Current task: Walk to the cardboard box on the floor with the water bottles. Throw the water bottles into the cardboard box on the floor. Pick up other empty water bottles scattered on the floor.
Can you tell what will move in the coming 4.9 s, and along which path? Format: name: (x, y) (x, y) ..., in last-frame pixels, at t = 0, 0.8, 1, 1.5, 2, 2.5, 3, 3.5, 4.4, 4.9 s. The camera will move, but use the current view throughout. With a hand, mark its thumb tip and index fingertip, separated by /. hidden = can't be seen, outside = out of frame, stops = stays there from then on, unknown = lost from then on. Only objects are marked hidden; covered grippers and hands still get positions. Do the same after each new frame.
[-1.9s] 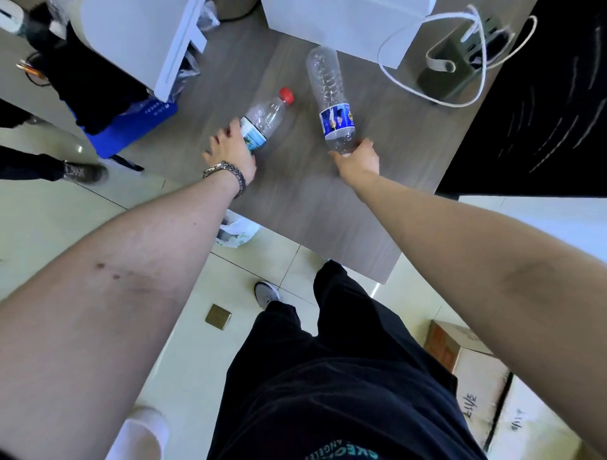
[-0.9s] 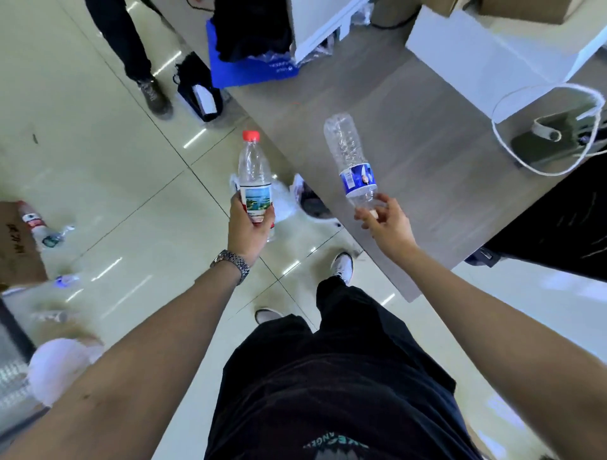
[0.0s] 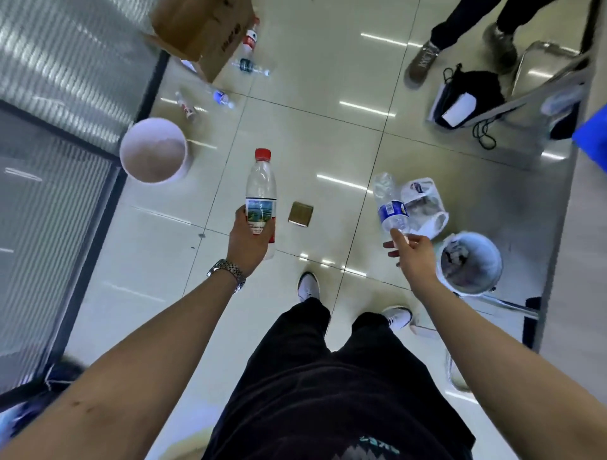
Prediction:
red-capped bottle with landscape picture label: (261, 201) (210, 176) (205, 154) (169, 91) (121, 23) outside outside outside (189, 33) (202, 44)
clear bottle with blue label: (391, 209) (318, 139) (306, 118) (267, 59) (216, 5) outside outside outside (196, 25) (196, 25)
left hand: (272, 221)/(258, 211) (227, 192)/(215, 190) (221, 165)/(209, 167) (184, 101)/(175, 104) (138, 33)/(127, 36) outside/(135, 9) outside outside/(164, 6) (192, 32)/(178, 34) (190, 41)/(194, 38)
right hand: (394, 230)/(398, 239) (326, 157)/(332, 172) (314, 134)/(323, 148) (279, 75)/(283, 94) (225, 16)/(230, 39) outside outside outside (235, 31)/(233, 33) (253, 55)/(255, 58)

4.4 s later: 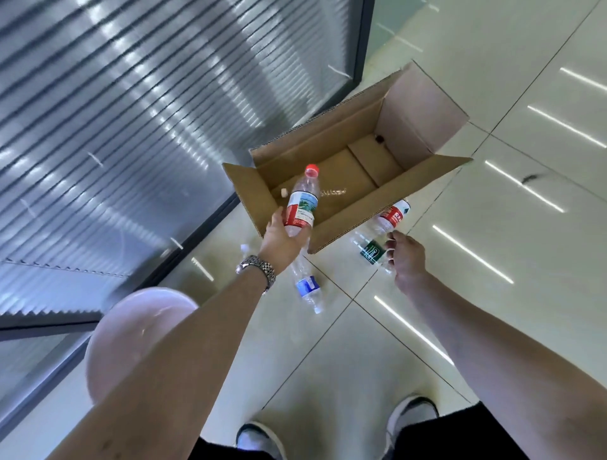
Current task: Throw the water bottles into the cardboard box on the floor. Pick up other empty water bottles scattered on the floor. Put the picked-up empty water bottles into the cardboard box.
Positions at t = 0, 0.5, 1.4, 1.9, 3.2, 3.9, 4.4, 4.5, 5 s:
red-capped bottle with landscape picture label: (303, 204) (316, 215) (312, 195) stops
clear bottle with blue label: (305, 283) (305, 283) (304, 281) (330, 311) (289, 194) (288, 209) stops
clear bottle with dark green label: (372, 250) (372, 250) (374, 250) (378, 256) (409, 161) (350, 189) stops
white-capped bottle with white label: (245, 256) (245, 256) (245, 256) (245, 256) (245, 256) (245, 256) (245, 276) (246, 275) (226, 268)
left hand: (310, 224)/(283, 206) (298, 228)/(307, 228) (323, 295)/(307, 265) (344, 331)/(340, 290) (269, 219)/(282, 220) (231, 251)/(243, 248) (261, 292)/(238, 286) (261, 292)/(238, 287) (253, 282)/(229, 281)
right hand: (392, 236)/(385, 240) (395, 255)/(396, 256) (388, 284)/(396, 275) (377, 292)/(392, 286) (390, 219)/(408, 217) (389, 207)/(385, 219) (393, 235)/(391, 245) (392, 237)/(391, 245) (373, 234)/(385, 224)

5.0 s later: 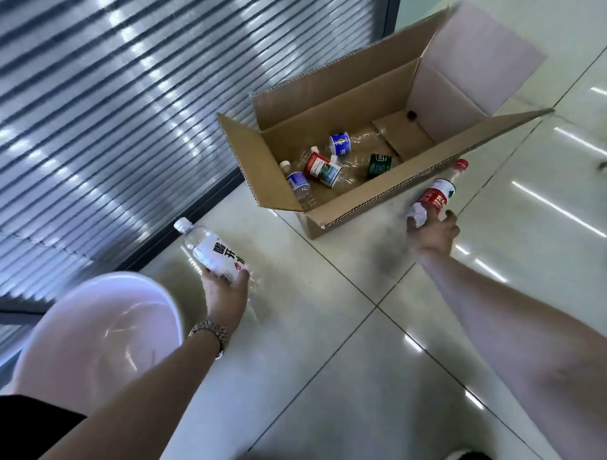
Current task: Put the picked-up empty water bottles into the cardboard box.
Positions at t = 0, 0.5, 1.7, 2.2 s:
white-capped bottle with white label: (217, 256) (277, 158) (320, 176) (320, 176)
red-capped bottle with red and white label: (437, 195) (456, 196) (482, 204) (584, 160)
left hand: (247, 271)/(217, 270) (293, 199)/(255, 164) (379, 214)/(363, 201) (384, 212)/(361, 201)
right hand: (408, 217)/(425, 206) (415, 226)/(422, 218) (434, 239)/(431, 225) (478, 205)/(492, 192)

